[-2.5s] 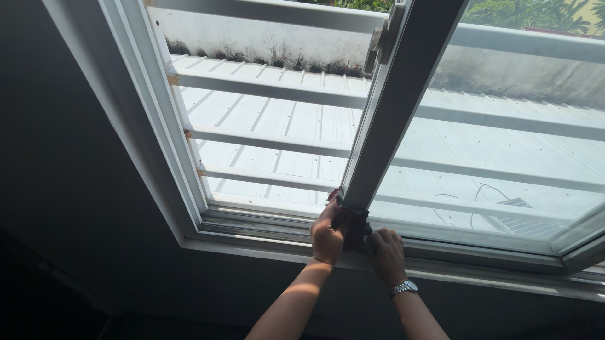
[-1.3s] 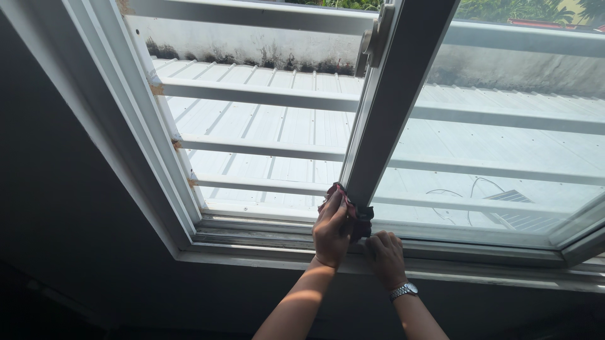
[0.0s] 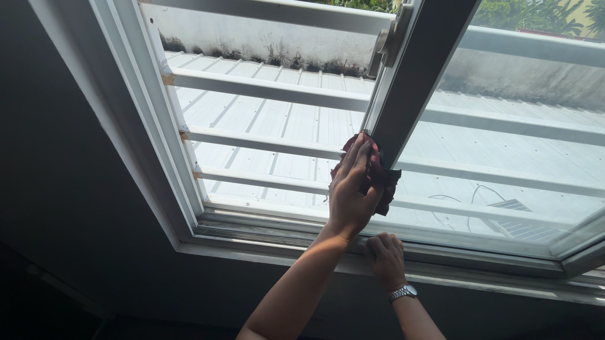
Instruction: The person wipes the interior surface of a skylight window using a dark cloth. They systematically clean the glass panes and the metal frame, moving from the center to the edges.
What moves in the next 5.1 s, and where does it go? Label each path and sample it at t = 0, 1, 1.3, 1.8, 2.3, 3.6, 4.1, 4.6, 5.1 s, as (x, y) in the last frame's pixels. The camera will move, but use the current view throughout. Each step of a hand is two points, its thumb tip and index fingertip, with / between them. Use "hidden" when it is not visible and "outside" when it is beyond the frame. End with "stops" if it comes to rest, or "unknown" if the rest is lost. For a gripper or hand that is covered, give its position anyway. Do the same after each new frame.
dark maroon cloth: (369, 176) (351, 238) (352, 236) (357, 215) (349, 222) (357, 192) (355, 194) (342, 220) (348, 236)
left hand: (377, 176)/(370, 146) (350, 230)/(337, 213) (349, 229)/(339, 213) (356, 203)/(343, 191) (354, 232)/(340, 200) (379, 206)/(388, 181) (381, 210)/(391, 177) (360, 232)/(359, 206) (346, 232)/(338, 210)

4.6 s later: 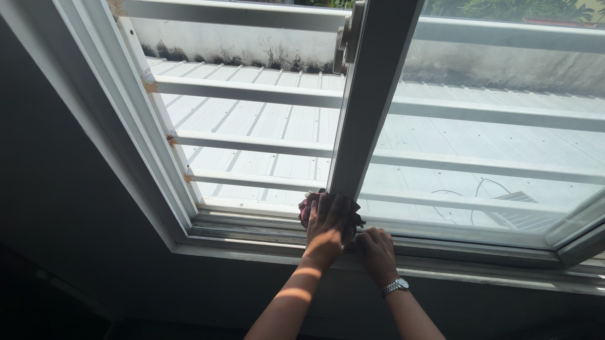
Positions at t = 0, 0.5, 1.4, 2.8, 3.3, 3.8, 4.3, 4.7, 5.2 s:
dark maroon cloth: (331, 215) (337, 230) (335, 236) (389, 227) (413, 221) (412, 205) (405, 216) (408, 226) (431, 212)
left hand: (349, 227)/(347, 201) (335, 227)/(326, 205) (334, 238)/(324, 208) (412, 232)/(407, 209) (424, 224)/(418, 203) (437, 202)/(431, 193) (430, 226)/(425, 207) (435, 232)/(430, 217) (457, 209)/(455, 194)
right hand: (356, 243)/(359, 240) (358, 242)/(361, 239) (358, 242)/(360, 238) (447, 238)/(455, 240) (468, 236)/(484, 218) (460, 228)/(475, 210) (460, 229)/(476, 212) (459, 229)/(473, 211) (455, 230)/(469, 211)

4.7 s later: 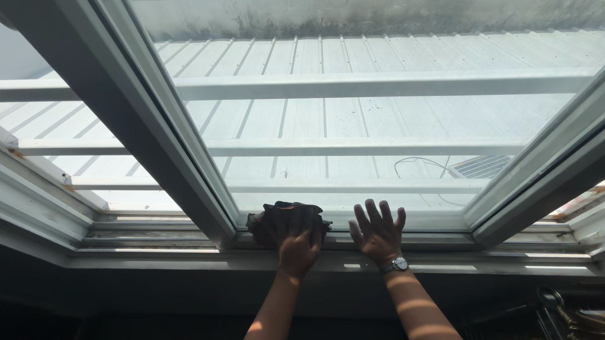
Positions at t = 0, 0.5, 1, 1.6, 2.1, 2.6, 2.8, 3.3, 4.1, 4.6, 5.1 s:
dark maroon cloth: (288, 224) (269, 218) (263, 216) (303, 182) (293, 175) (253, 178) (248, 208) (254, 204) (288, 225) (291, 219) (295, 217)
left hand: (319, 228)/(314, 211) (302, 211)/(297, 195) (294, 215)/(286, 193) (338, 204)/(338, 180) (326, 199)/(325, 182) (281, 189)/(277, 176) (275, 206)/(268, 188) (288, 207)/(279, 188) (319, 235)/(322, 212) (324, 231)/(326, 207) (328, 227)/(322, 218)

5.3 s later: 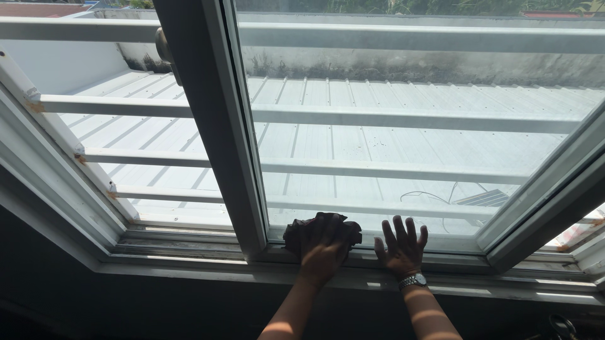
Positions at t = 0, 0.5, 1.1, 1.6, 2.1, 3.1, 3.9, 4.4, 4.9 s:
dark maroon cloth: (321, 236) (299, 230) (294, 230) (289, 200) (322, 213) (304, 177) (303, 120) (326, 110) (347, 100)
left hand: (349, 244)/(354, 225) (331, 225)/(312, 205) (322, 222)/(306, 203) (315, 193)/(292, 174) (352, 215)/(345, 191) (345, 168)/(338, 151) (342, 109)/(335, 75) (370, 106)/(370, 69) (396, 104)/(394, 65)

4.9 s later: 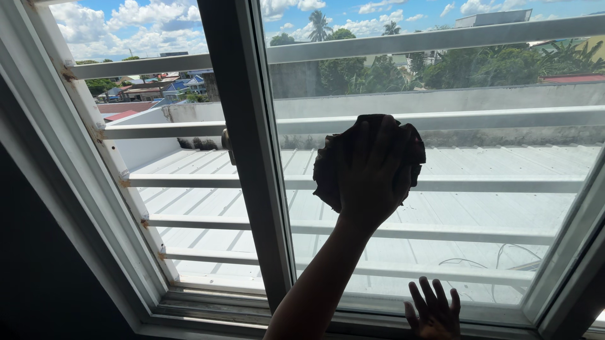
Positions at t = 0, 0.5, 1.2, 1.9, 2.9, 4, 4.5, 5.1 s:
dark maroon cloth: (369, 162) (398, 171) (344, 192) (315, 132) (409, 187) (483, 146) (511, 180) (543, 150)
left hand: (413, 165)/(407, 134) (441, 178)/(446, 147) (384, 180)/(381, 153) (342, 121)/(320, 89) (443, 198)/(447, 165) (531, 147)/(530, 111) (560, 179)/(564, 145) (597, 155)/outside
right hand: (406, 307)/(412, 284) (406, 309)/(413, 283) (407, 306)/(414, 282) (406, 304)/(413, 279) (406, 302)/(412, 278) (518, 254)/(538, 227) stops

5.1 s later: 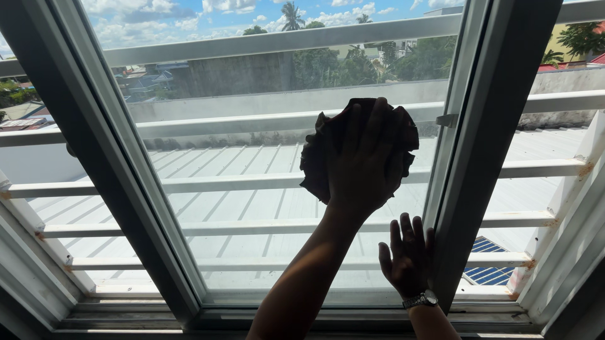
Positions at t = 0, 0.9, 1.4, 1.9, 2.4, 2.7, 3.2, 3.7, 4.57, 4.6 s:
dark maroon cloth: (359, 151) (400, 148) (372, 120) (383, 172) (314, 158) (290, 206) (293, 221) (298, 218) (309, 251) (308, 248)
left hand: (400, 154)/(397, 120) (447, 157)/(451, 129) (418, 115)/(418, 78) (425, 182)/(432, 151) (355, 153)/(347, 122) (324, 197)/(318, 173) (321, 210)/(314, 190) (319, 211)/(311, 194) (335, 250)/(332, 239) (334, 246)/(330, 234)

